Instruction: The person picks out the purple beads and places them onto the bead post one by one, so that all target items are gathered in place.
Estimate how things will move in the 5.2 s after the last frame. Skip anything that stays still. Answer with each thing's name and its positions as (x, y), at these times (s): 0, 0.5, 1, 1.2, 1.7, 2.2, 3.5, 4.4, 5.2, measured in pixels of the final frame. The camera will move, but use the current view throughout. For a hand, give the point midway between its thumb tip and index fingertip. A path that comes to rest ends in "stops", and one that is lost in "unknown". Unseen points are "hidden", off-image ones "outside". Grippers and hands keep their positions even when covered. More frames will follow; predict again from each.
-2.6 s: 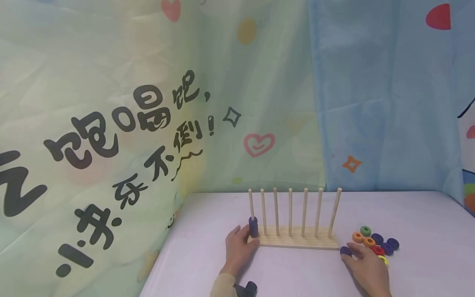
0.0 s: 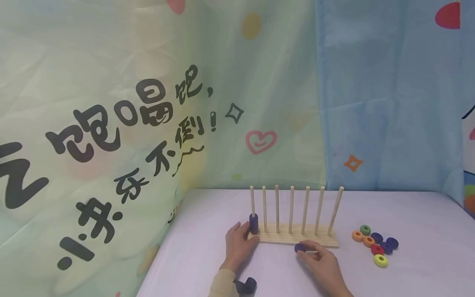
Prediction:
purple wooden bead: (300, 247) (291, 244) (287, 239) (286, 236) (282, 226) (277, 217) (269, 195) (258, 185) (252, 185)
right hand: (302, 243) (295, 241) (290, 235) (289, 232) (285, 223) (281, 215) (273, 194) (263, 184) (257, 183)

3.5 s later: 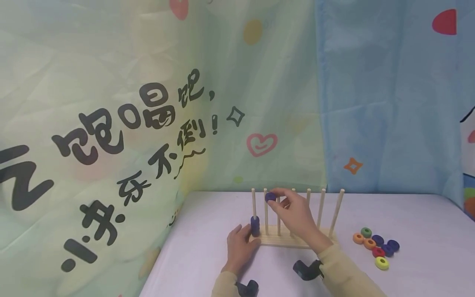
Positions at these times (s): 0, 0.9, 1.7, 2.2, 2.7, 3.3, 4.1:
purple wooden bead: (270, 197) (259, 188) (253, 188) (253, 190) (254, 216) stops
right hand: (274, 196) (265, 186) (259, 186) (258, 189) (260, 192) (265, 200) (279, 228)

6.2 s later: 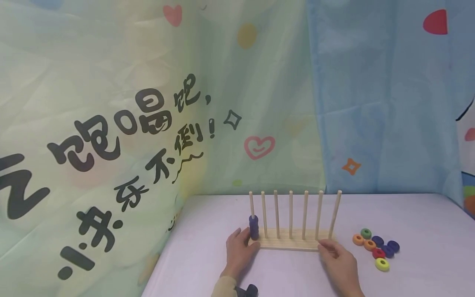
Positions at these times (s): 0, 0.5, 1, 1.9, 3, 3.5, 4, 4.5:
right hand: (322, 240) (342, 237) (365, 235) (393, 243) (394, 248) stops

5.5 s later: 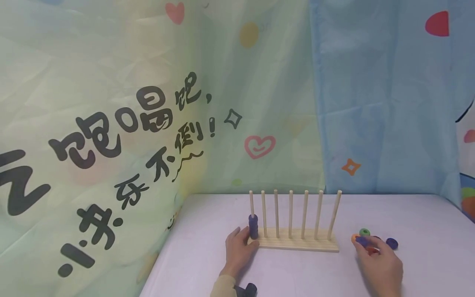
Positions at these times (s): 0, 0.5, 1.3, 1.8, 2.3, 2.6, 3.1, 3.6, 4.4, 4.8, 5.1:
purple wooden bead: (362, 241) (352, 241) (337, 243) (320, 247) (306, 251) (302, 253) (297, 252) (291, 251) (277, 242) (273, 236) (269, 231)
right hand: (363, 237) (352, 237) (337, 240) (322, 243) (308, 247) (303, 249) (299, 248) (292, 247) (281, 238) (276, 233) (272, 228)

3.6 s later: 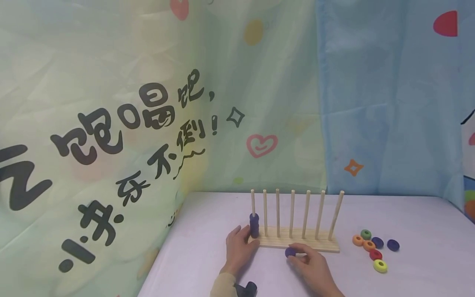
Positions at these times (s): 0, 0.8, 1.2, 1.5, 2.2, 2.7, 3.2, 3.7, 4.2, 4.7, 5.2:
purple wooden bead: (291, 252) (278, 242) (273, 237) (270, 231) (265, 217) (261, 207) (258, 197) (255, 189) (253, 187) (253, 191) (252, 201)
right hand: (292, 248) (281, 239) (276, 234) (273, 228) (269, 214) (266, 205) (263, 195) (260, 188) (257, 186) (257, 188) (258, 191)

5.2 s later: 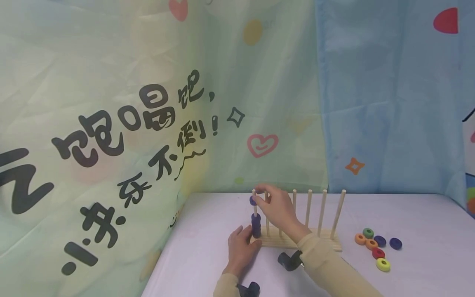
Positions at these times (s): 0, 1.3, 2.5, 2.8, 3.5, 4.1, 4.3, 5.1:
purple wooden bead: (254, 200) (255, 212) stops
right hand: (259, 191) (288, 204) (311, 225) (317, 224) (338, 220) (368, 220) (378, 222) (400, 232)

